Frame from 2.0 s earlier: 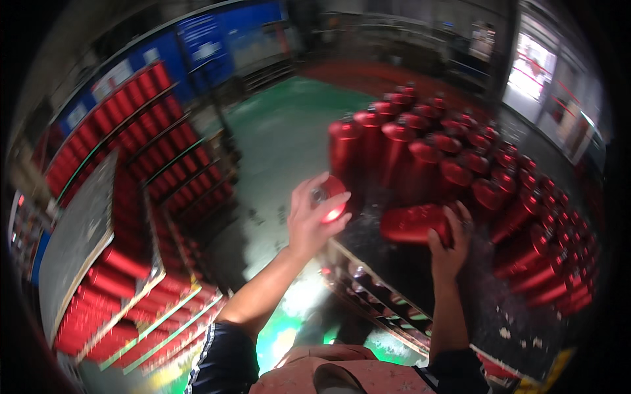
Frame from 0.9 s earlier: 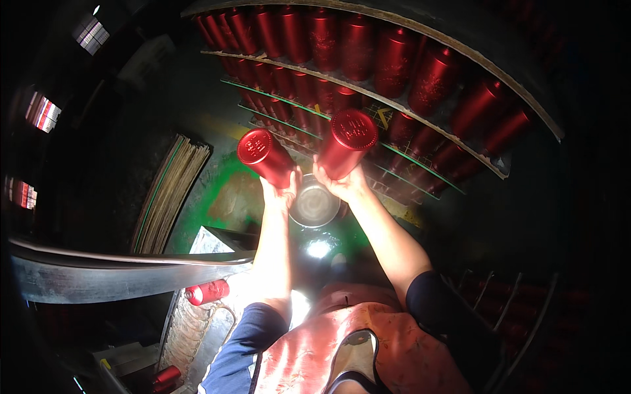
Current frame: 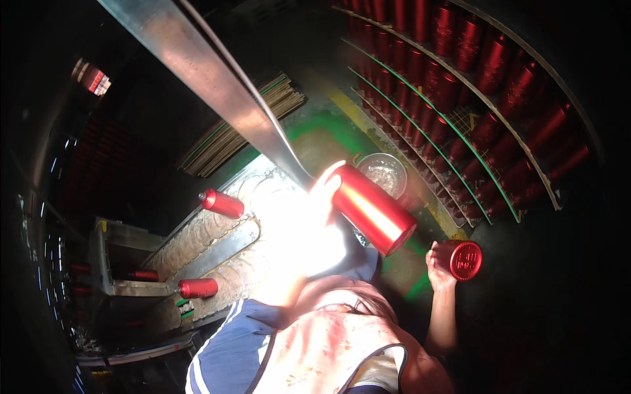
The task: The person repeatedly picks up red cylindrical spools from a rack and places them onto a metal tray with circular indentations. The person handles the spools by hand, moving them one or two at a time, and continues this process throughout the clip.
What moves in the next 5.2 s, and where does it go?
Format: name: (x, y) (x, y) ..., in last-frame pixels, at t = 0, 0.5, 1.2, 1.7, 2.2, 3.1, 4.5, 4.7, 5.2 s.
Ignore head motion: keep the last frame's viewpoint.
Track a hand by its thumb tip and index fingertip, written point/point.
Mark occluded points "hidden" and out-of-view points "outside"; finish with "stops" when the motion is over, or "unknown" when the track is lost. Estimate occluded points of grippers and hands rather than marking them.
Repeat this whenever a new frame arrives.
red cylindrical bottle: (370, 207) (159, 250) (166, 242) hidden hidden hidden hidden hidden hidden
red cylindrical bottle: (457, 259) (415, 296) (199, 214) hidden hidden hidden hidden hidden hidden
red cylindrical bottle: hidden hidden hidden hidden hidden outside (367, 125) (367, 205) (170, 223)
red cylindrical bottle: hidden hidden hidden hidden hidden hidden (439, 157) (440, 210) (324, 237)
left hand: (335, 179)/(339, 166) (146, 245)/(136, 239) (163, 250)/(160, 243) (296, 330)/(302, 338) unknown
right hand: (459, 252)/(443, 242) (432, 284)/(423, 270) (198, 223)/(192, 214) outside unknown

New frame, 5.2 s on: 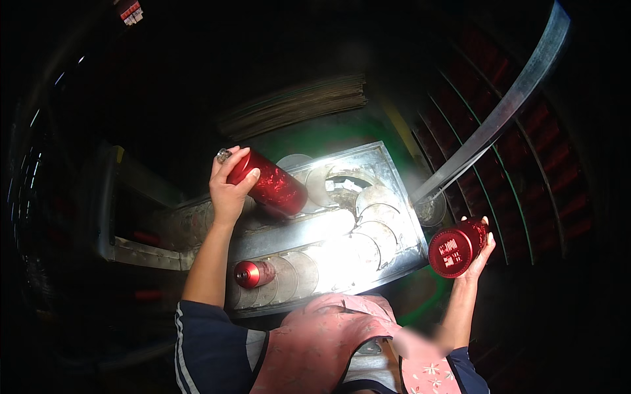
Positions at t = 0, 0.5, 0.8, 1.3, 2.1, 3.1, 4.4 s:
red cylindrical bottle: (266, 183) (208, 221) (200, 215) hidden hidden hidden hidden
red cylindrical bottle: (458, 246) (271, 187) (262, 191) hidden hidden hidden hidden
red cylindrical bottle: hidden hidden hidden hidden hidden (516, 228) (488, 204)
red cylindrical bottle: hidden hidden hidden hidden hidden (519, 302) (500, 228)
left hand: (253, 173)/(244, 153) (208, 218)/(199, 208) (206, 215)/(206, 208) (452, 354)/(454, 359) unknown
right hand: (491, 234)/(482, 216) (268, 201)/(261, 188) (275, 210)/(270, 198) outside unknown

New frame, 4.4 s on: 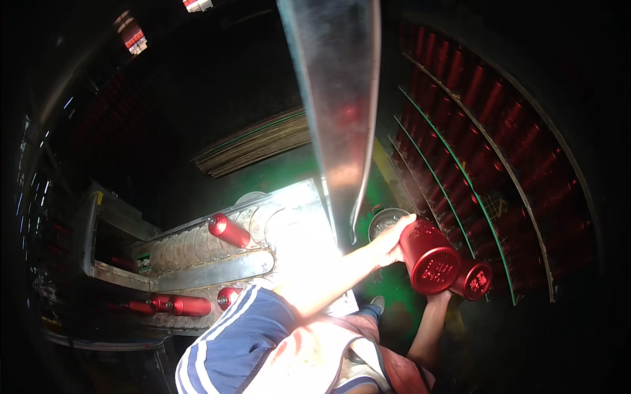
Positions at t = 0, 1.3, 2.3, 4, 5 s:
red cylindrical bottle: (428, 256) (132, 246) hidden hidden hidden
red cylindrical bottle: (467, 278) (178, 238) hidden hidden hidden
red cylindrical bottle: hidden hidden hidden (426, 198) (403, 217)
red cylindrical bottle: hidden hidden hidden (478, 268) (467, 234)
left hand: (410, 213)/(421, 222) (145, 247)/(143, 243) unknown
right hand: (455, 264)/(444, 253) (189, 249)/(182, 239) unknown

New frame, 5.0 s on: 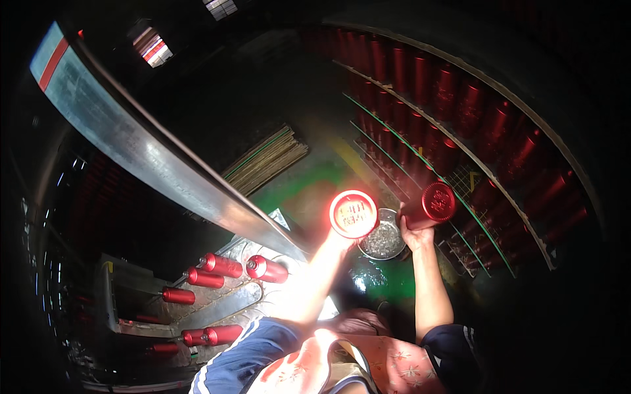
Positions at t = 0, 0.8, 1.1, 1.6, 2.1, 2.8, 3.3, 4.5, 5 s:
red cylindrical bottle: (353, 216) (198, 268) (213, 259) (176, 282) hidden hidden hidden hidden hidden
red cylindrical bottle: (430, 206) (352, 298) (256, 265) (234, 260) hidden hidden hidden hidden hidden
red cylindrical bottle: hidden hidden hidden hidden hidden hidden hidden (396, 198) (380, 234)
left hand: (339, 200)/(354, 201) (196, 259)/(190, 248) (220, 256)/(213, 246) (188, 291)/(186, 287) outside unknown
right hand: (421, 205)/(406, 202) (377, 305)/(381, 286) (262, 264)/(264, 250) (240, 267)/(237, 254) unknown

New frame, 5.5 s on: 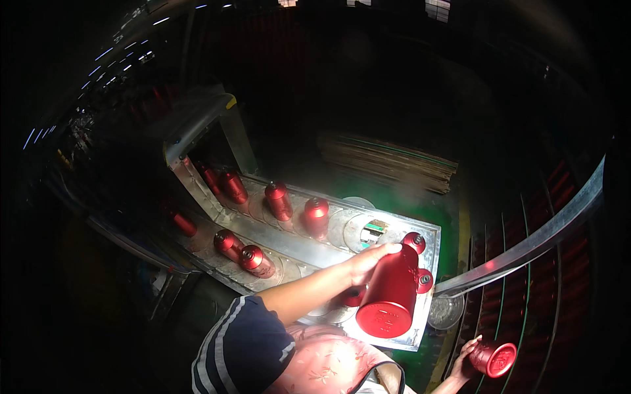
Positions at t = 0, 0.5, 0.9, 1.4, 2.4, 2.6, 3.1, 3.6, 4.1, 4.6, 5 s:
red cylindrical bottle: (390, 291) (305, 189) (306, 203) (273, 197) hidden hidden hidden hidden hidden hidden hidden
red cylindrical bottle: (492, 358) (457, 285) (383, 261) (374, 304) hidden hidden hidden hidden hidden hidden hidden
red cylindrical bottle: hidden hidden hidden hidden hidden hidden hidden hidden (506, 318) (496, 259) (496, 258)
red cylindrical bottle: hidden hidden hidden hidden hidden hidden hidden hidden (515, 383) (522, 294) (519, 301)
left hand: (392, 245)/(402, 253) (309, 185)/(309, 169) (317, 214)/(319, 202) (346, 225)/(353, 219) unknown
right hand: (484, 347)/(481, 333) (486, 266)/(479, 252) (414, 255)/(423, 241) (361, 311)/(365, 299) unknown

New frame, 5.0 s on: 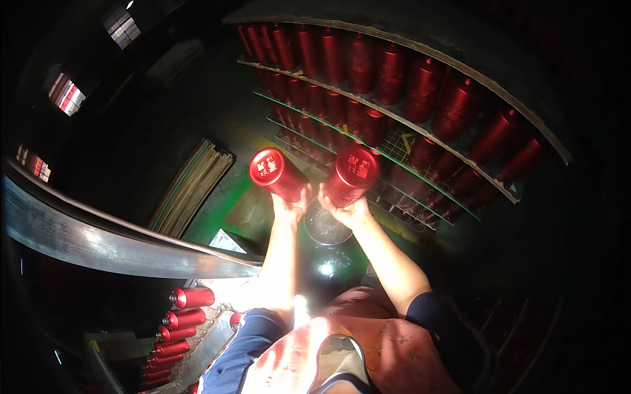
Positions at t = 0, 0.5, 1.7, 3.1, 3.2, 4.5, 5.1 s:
red cylindrical bottle: (279, 175) (318, 281) (206, 372) hidden hidden hidden hidden
red cylindrical bottle: (350, 175) (419, 261) (211, 377) hidden hidden hidden hidden
red cylindrical bottle: hidden hidden hidden hidden hidden (365, 168) (308, 152)
red cylindrical bottle: hidden hidden hidden hidden hidden (441, 173) (367, 127)
left hand: (270, 181)/(290, 178) (283, 275)/(300, 271) (213, 376)/(202, 371) unknown
right hand: (352, 176)/(327, 181) (413, 258)/(400, 257) (216, 383)/(204, 379) unknown

